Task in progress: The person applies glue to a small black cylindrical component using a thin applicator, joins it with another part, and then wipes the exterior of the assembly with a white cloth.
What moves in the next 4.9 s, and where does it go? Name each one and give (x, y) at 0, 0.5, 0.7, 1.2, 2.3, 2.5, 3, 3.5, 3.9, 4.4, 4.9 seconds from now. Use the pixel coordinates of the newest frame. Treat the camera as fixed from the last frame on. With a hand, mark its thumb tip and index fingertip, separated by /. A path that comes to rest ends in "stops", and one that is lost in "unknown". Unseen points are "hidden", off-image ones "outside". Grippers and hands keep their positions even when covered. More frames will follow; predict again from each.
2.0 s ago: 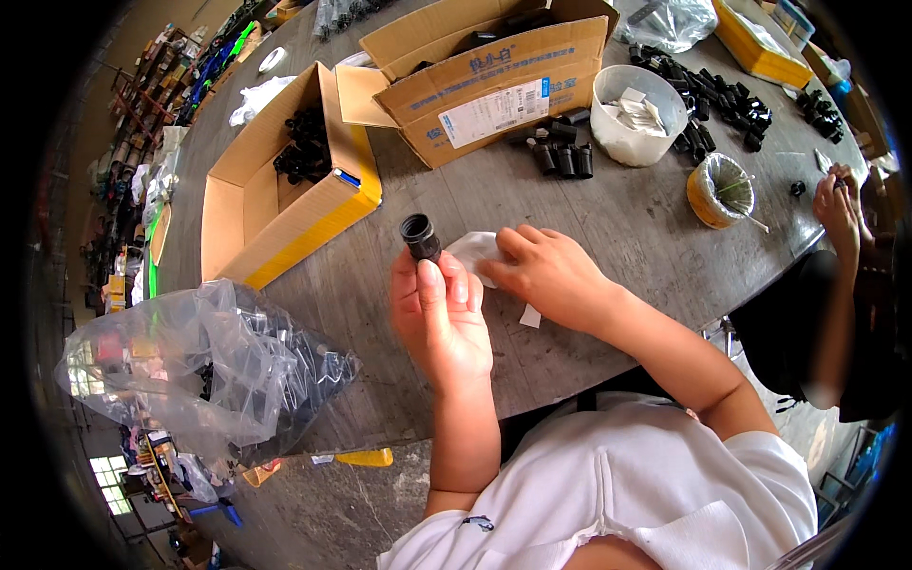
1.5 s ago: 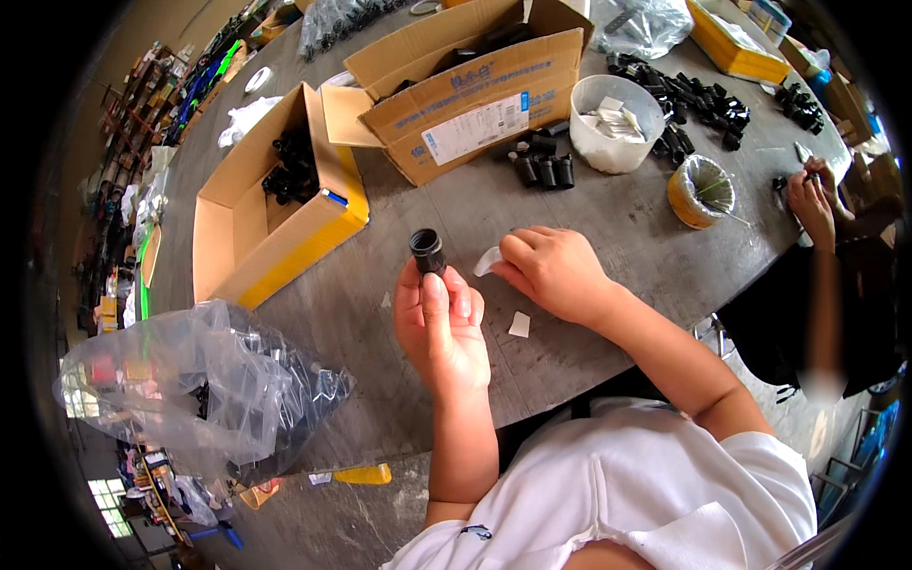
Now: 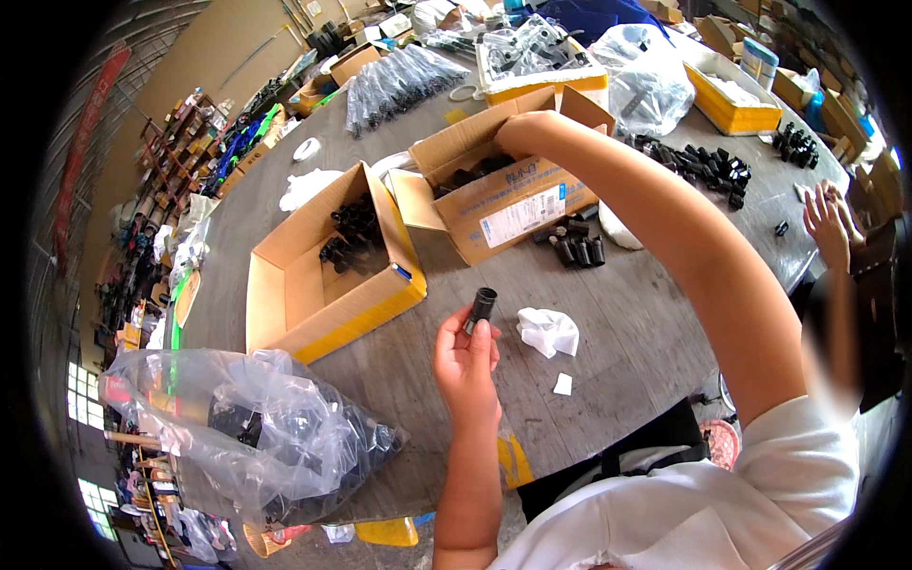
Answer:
black threaded tube with metal hood: (480, 311) (487, 310) (481, 313) (495, 295) (528, 334) (530, 338) (532, 344) (534, 344) stops
black screw cap sleeve: hidden hidden (505, 138) (570, 263) (562, 301) (566, 307) (568, 315) (572, 315) stops
left hand: (487, 321)/(477, 306) (497, 320)/(490, 305) (485, 325)/(477, 308) (500, 313)/(482, 287) (541, 343)/(518, 315) (546, 350)/(520, 318) (551, 354)/(524, 322) (551, 354)/(529, 325) (553, 356)/(527, 326) (560, 356)/(533, 326) (561, 356)/(531, 327)
right hand: (530, 159)/(516, 158) (521, 128)/(520, 121) (510, 147)/(520, 145) (581, 282)/(567, 241) (574, 318)/(562, 289) (575, 331)/(565, 291) (581, 341)/(569, 294) (583, 352)/(576, 298) (583, 346)/(589, 300) (583, 352)/(588, 308) (583, 353)/(578, 306)

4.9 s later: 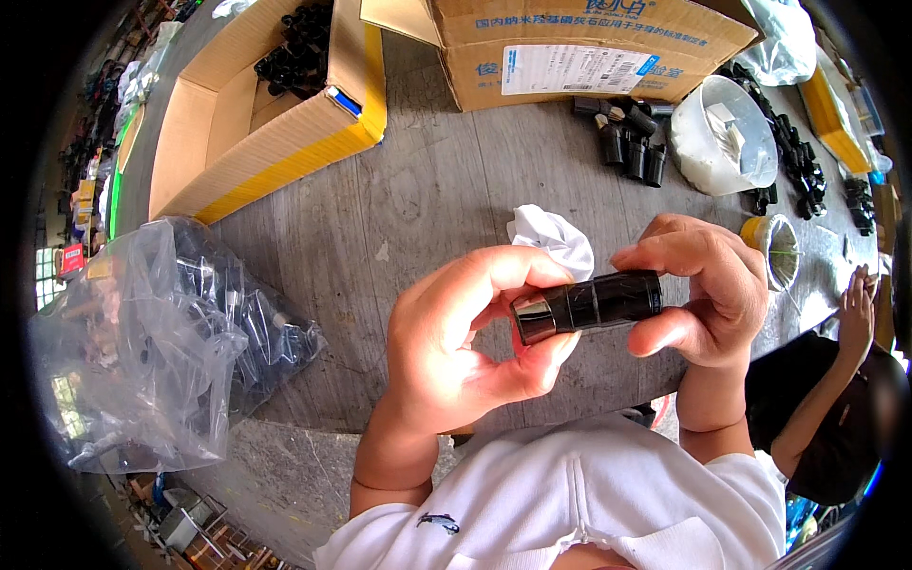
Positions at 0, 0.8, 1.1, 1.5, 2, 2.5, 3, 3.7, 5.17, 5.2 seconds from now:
black threaded tube with metal hood: (549, 312) (547, 315) (554, 317) (563, 255) (554, 279) (554, 286) (553, 260) (459, 215) (562, 262) (569, 264)
black screw cap sleeve: (628, 296) (629, 295) (623, 297) (636, 281) (619, 292) (612, 296) (610, 293) (502, 271) (566, 327) (573, 328)
small white square sheet: (549, 332) (549, 332) (549, 332) (549, 332) (549, 332) (549, 332) (549, 332) (549, 332) (693, 324) (696, 323)
left hand: (580, 342)/(547, 269) (568, 330)/(551, 277) (575, 344)/(548, 274) (580, 333)/(526, 232) (539, 304)/(544, 282) (552, 309)/(547, 291) (563, 340)/(507, 236) (537, 281)/(439, 189) (579, 344)/(548, 239) (583, 348)/(554, 243)
right hand: (619, 361)/(637, 269) (624, 361)/(646, 265) (615, 359)/(651, 281) (604, 314)/(657, 257) (586, 326)/(637, 263) (578, 350)/(623, 264) (576, 339)/(632, 275) (584, 302)/(610, 259) (700, 337)/(708, 313) (702, 329)/(710, 301)

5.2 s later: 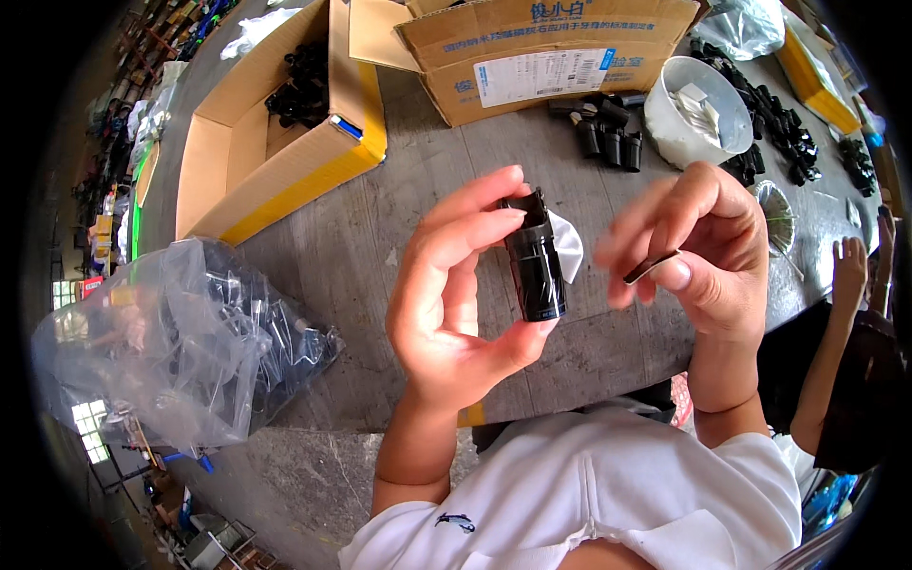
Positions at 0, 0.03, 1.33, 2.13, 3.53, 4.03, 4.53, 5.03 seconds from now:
black threaded tube with metal hood: (529, 232) (535, 233) (570, 254) (573, 255) (561, 269) (553, 289) (571, 292) (572, 294)
black screw cap sleeve: (540, 289) (546, 290) (572, 313) (568, 297) (546, 337) (550, 350) (567, 342) (565, 341)
small white square sheet: (650, 266) (652, 264) (598, 281) (573, 276) (638, 311) (643, 307) (611, 308) (605, 312)
left hand: (559, 309)/(511, 212) (562, 312)/(517, 214) (605, 378)/(496, 212) (566, 311)/(560, 221) (573, 431)/(506, 190) (590, 421)/(519, 228) (601, 380)/(554, 246) (601, 367)/(567, 252)
right hand: (662, 279)/(670, 259) (661, 271)/(671, 247) (607, 294)/(641, 274) (608, 281)/(615, 271) (658, 300)/(659, 286) (655, 307)/(668, 278) (632, 321)/(644, 297) (627, 323)/(637, 301)

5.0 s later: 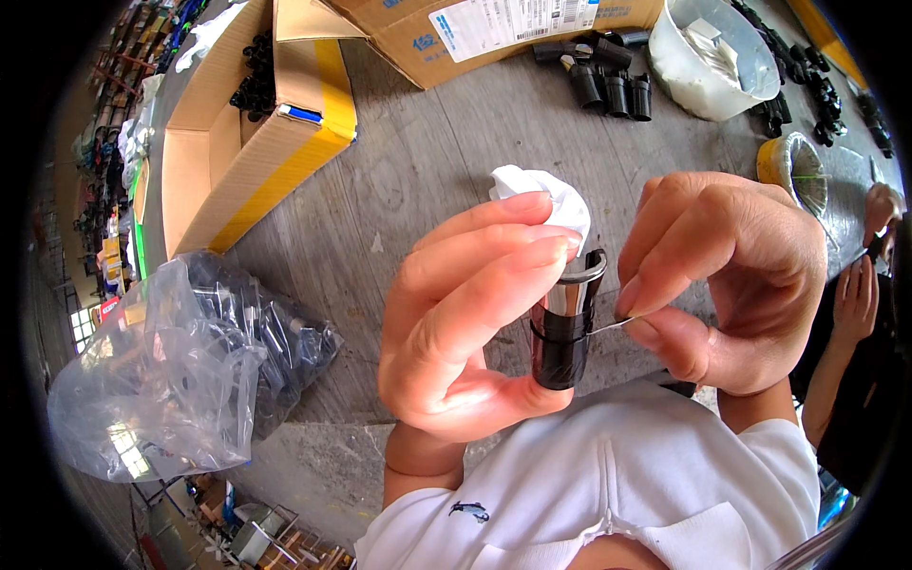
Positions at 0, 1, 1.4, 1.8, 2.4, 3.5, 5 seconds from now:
black threaded tube with metal hood: (567, 299) (562, 307) (541, 249) (484, 279) (482, 264) (702, 452) (717, 485)
black screw cap sleeve: (557, 362) (523, 387) (508, 313) (420, 324) (436, 329) (674, 505) (698, 519)
small white square sheet: (610, 326) (696, 232) (698, 162) (741, 301) (734, 355) hidden hidden
left hand: (608, 381)/(553, 251) (527, 443)/(549, 240) (478, 378)/(497, 157) (366, 324)/(543, 176) (389, 387)/(504, 168) (681, 512)/(673, 450) (656, 549)/(687, 488)
right hand: (640, 334)/(653, 305) (739, 219)/(704, 194) (738, 172)/(718, 152) (765, 305)/(757, 284) (742, 363)/(740, 353) (622, 534)/(764, 410) (660, 556)/(746, 471)

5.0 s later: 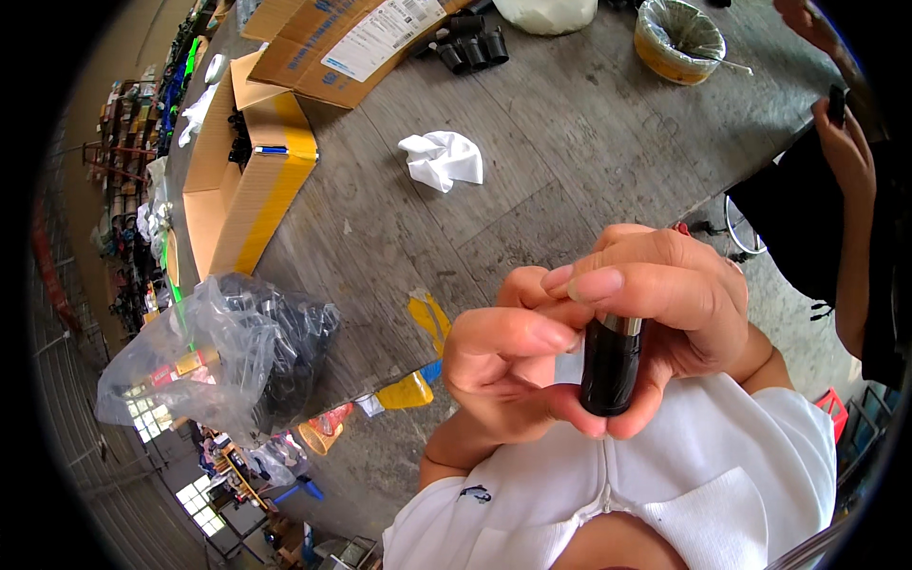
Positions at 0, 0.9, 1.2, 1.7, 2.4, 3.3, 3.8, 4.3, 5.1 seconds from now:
black threaded tube with metal hood: (617, 328) (585, 309) (564, 243) (434, 258) (418, 323) (427, 234) (398, 239) (395, 251) (390, 254)
black screw cap sleeve: (608, 379) (583, 359) (567, 300) (454, 296) (437, 377) (442, 266) (416, 263) (414, 271) (407, 277)
white wiping cloth: (443, 160) (443, 160) (443, 160) (443, 160) (468, 313) (747, 241) hidden hidden hidden
left hand: (595, 444)/(559, 327) (580, 432)/(508, 255) (577, 363)/(461, 217) (470, 332)/(396, 256) (468, 391)/(367, 334) (445, 277)/(389, 242) (414, 258)/(379, 241) (421, 279)/(383, 263) (410, 283)/(377, 259)
right hand: (589, 446)/(590, 269) (588, 443)/(537, 254) (585, 396)/(521, 204) (479, 233)/(445, 155) (499, 310)/(486, 292) (755, 218)/(737, 225) (693, 250)/(693, 253) (683, 242)/(686, 249) (670, 242)/(674, 249)

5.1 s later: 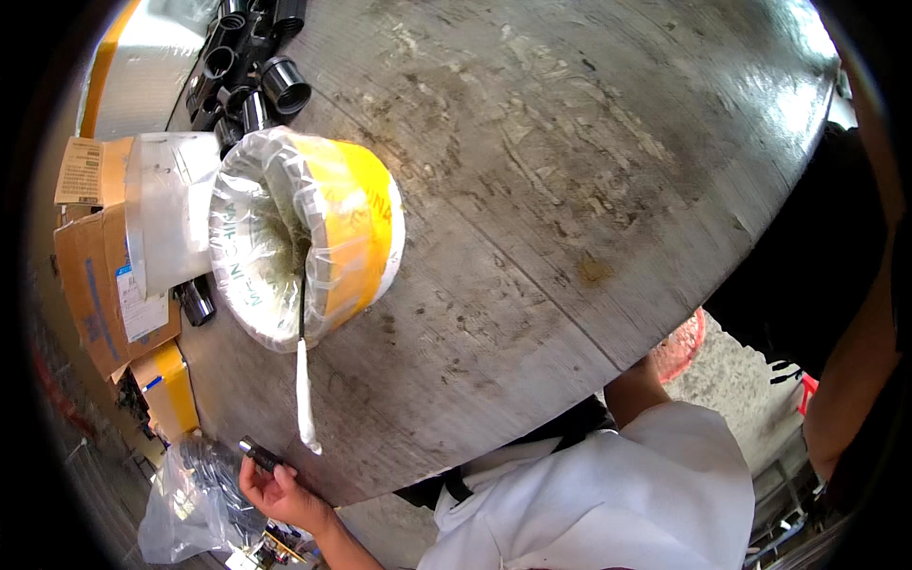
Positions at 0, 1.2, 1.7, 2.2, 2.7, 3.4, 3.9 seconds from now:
black threaded tube with metal hood: (252, 449) (355, 561) outside outside outside outside (385, 555)
black screw cap sleeve: (271, 463) outside outside outside outside hidden hidden
white wiping cloth: hidden (647, 448) outside outside outside outside outside
left hand: (274, 467)/(245, 458) outside/(303, 543) outside outside outside (403, 568)/outside (419, 555)/(371, 569)
right hand: (603, 271)/(610, 277) (655, 427)/(667, 429) outside outside (416, 569)/outside outside outside

